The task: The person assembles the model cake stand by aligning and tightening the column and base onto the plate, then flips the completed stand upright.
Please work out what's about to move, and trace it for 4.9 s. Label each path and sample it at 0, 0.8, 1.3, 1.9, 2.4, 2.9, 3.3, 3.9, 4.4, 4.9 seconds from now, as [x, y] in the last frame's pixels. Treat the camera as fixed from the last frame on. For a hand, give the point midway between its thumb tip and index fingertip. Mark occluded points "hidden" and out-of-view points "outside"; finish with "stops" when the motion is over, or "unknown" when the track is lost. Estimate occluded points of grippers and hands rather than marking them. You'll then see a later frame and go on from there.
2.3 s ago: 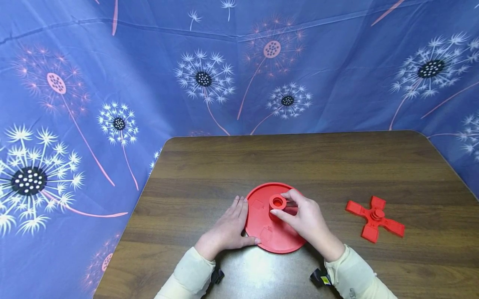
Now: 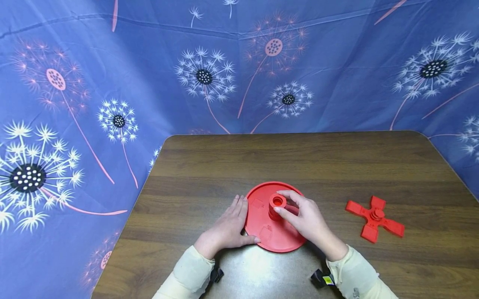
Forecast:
red cross-shaped base: [376, 218] [376, 218] [376, 218] [376, 218] [376, 218] [379, 217] [372, 211] [341, 198] [312, 197] [291, 200]
right hand: [281, 204] [281, 204] [280, 203] [347, 204] [403, 220] [404, 231] [402, 223] [368, 199] [328, 189] [295, 190]

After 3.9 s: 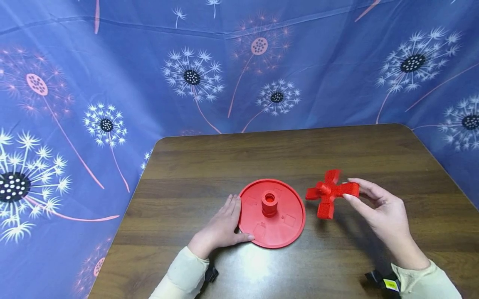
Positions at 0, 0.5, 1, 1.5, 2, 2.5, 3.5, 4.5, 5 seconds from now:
red cross-shaped base: [328, 192] [300, 192] [280, 195] [270, 192] [264, 188] [262, 189] [268, 194] stops
right hand: [355, 191] [316, 184] [284, 186] [266, 192] [257, 200] [258, 202] [299, 194] [280, 221] [290, 210]

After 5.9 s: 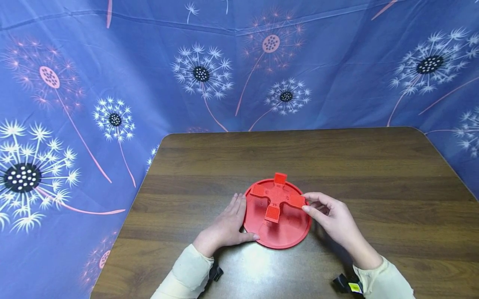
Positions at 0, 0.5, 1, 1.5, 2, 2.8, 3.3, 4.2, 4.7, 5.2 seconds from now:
right hand: [308, 205] [293, 219] [285, 223] [305, 202] [307, 198] [293, 218] [284, 221] [309, 195] [307, 206] [296, 219]

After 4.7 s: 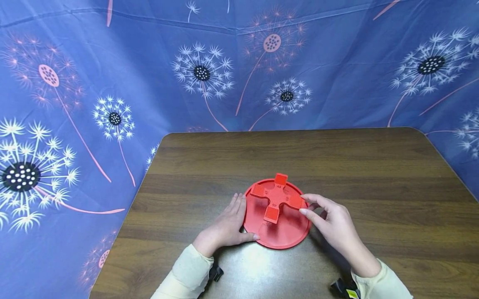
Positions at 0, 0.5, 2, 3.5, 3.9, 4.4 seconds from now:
right hand: [307, 206] [296, 219] [291, 222] [310, 212] [311, 216] [308, 217]

